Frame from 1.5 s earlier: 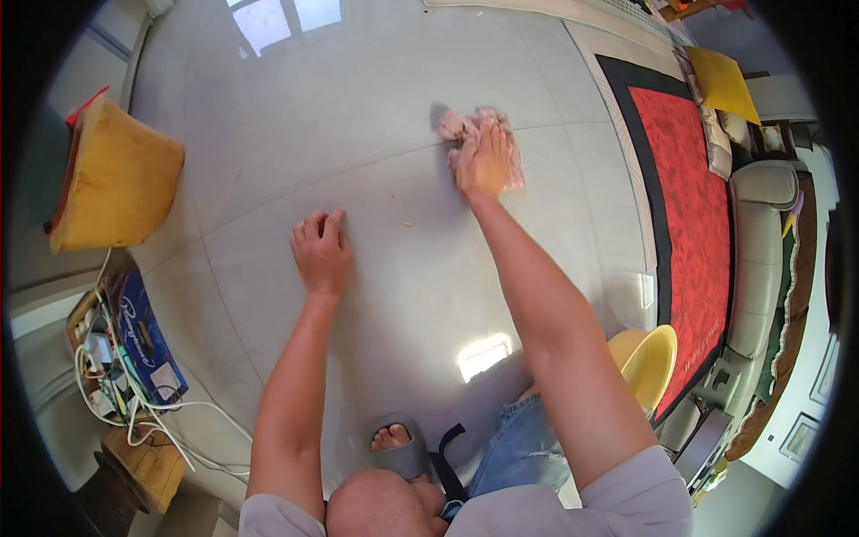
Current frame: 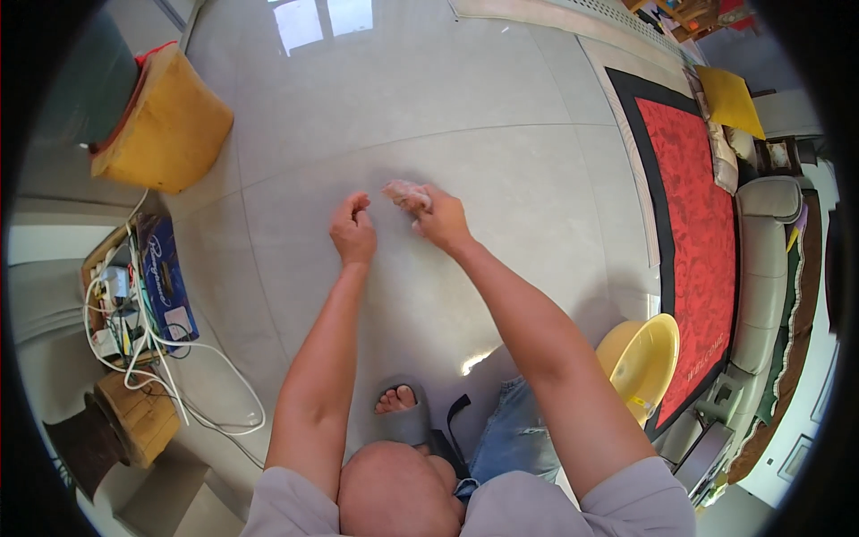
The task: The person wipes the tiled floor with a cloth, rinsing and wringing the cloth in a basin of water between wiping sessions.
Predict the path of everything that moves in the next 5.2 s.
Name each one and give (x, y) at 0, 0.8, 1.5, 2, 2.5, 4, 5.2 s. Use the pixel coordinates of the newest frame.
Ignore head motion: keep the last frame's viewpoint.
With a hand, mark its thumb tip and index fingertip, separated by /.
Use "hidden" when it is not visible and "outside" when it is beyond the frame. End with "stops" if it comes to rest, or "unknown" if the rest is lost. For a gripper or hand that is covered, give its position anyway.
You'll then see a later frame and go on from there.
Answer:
pink checkered cloth: (409, 197) (452, 220) (453, 219) (458, 218) (472, 208) (462, 206) (473, 250)
left hand: (361, 208)/(365, 195) (424, 235)/(422, 224) (422, 216)/(430, 214) (376, 210)/(384, 210) (438, 249)/(444, 232) (407, 198)/(409, 183) (364, 227)/(371, 207)
right hand: (413, 212)/(415, 200) (444, 246)/(458, 233) (481, 211)/(474, 217) (542, 207)/(536, 209) (538, 179)/(548, 164) (514, 189)/(519, 162) (436, 267)/(455, 229)

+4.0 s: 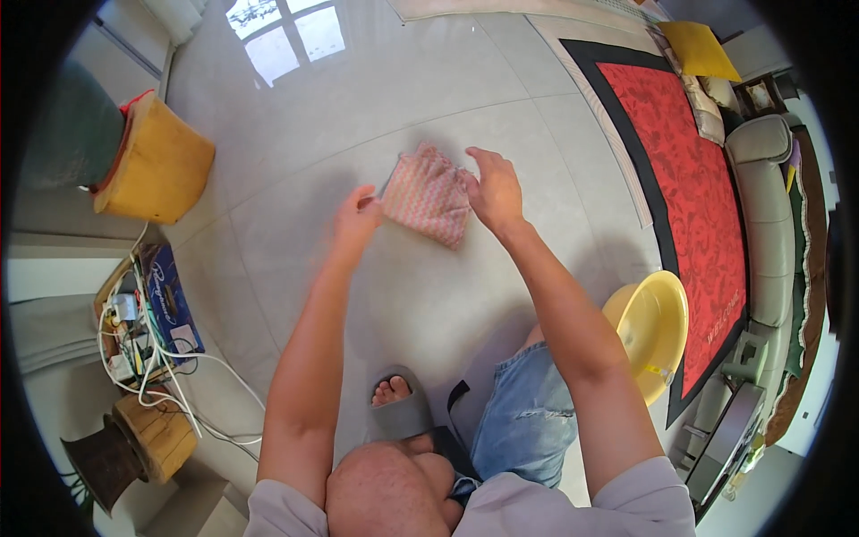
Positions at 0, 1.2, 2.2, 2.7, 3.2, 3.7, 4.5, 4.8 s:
pink checkered cloth: (427, 196) (446, 237) (485, 214) (479, 171) (497, 265) (449, 283) (360, 276) (379, 196)
left hand: (374, 198)/(376, 185) (343, 233)/(346, 212) (368, 194)/(358, 172) (370, 190)/(361, 165) (327, 274)/(320, 250) (319, 344)/(307, 322) (325, 338)/(310, 309) (314, 337)/(296, 308)
right hand: (474, 171)/(474, 144) (414, 259)/(426, 219) (457, 216)/(483, 193) (464, 181)/(466, 154) (467, 283)/(477, 248) (426, 307)/(429, 268) (345, 311)/(329, 283) (361, 223)/(351, 193)

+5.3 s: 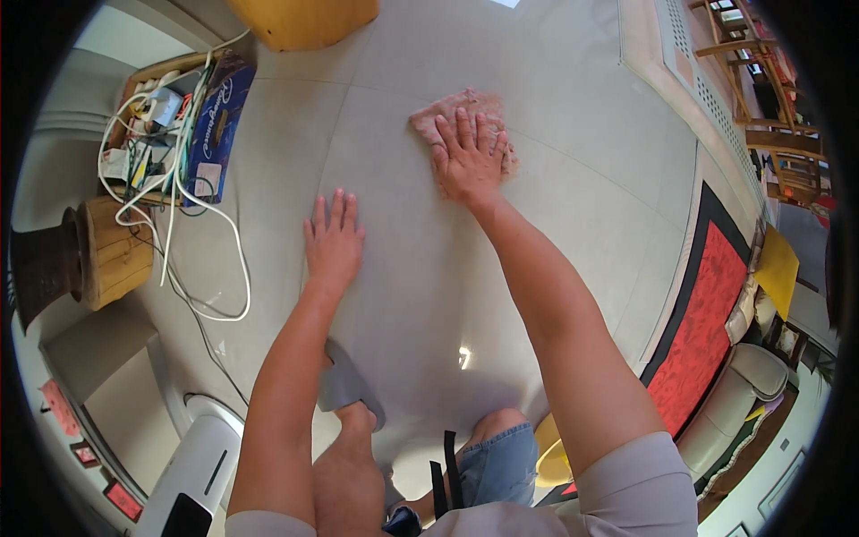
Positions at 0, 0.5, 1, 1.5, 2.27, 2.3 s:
pink checkered cloth: (466, 137) (494, 239) (524, 237) (527, 221) (542, 197) (544, 213)
left hand: (358, 229)/(348, 195) (412, 205)/(400, 164) (452, 168)/(442, 132) (451, 170)/(441, 134) (443, 168)/(434, 133) (440, 168)/(431, 132)
right hand: (436, 147)/(443, 115) (460, 247)/(477, 219) (488, 232)/(519, 211) (495, 221)/(521, 203) (518, 192)/(548, 180) (514, 208)/(544, 196)

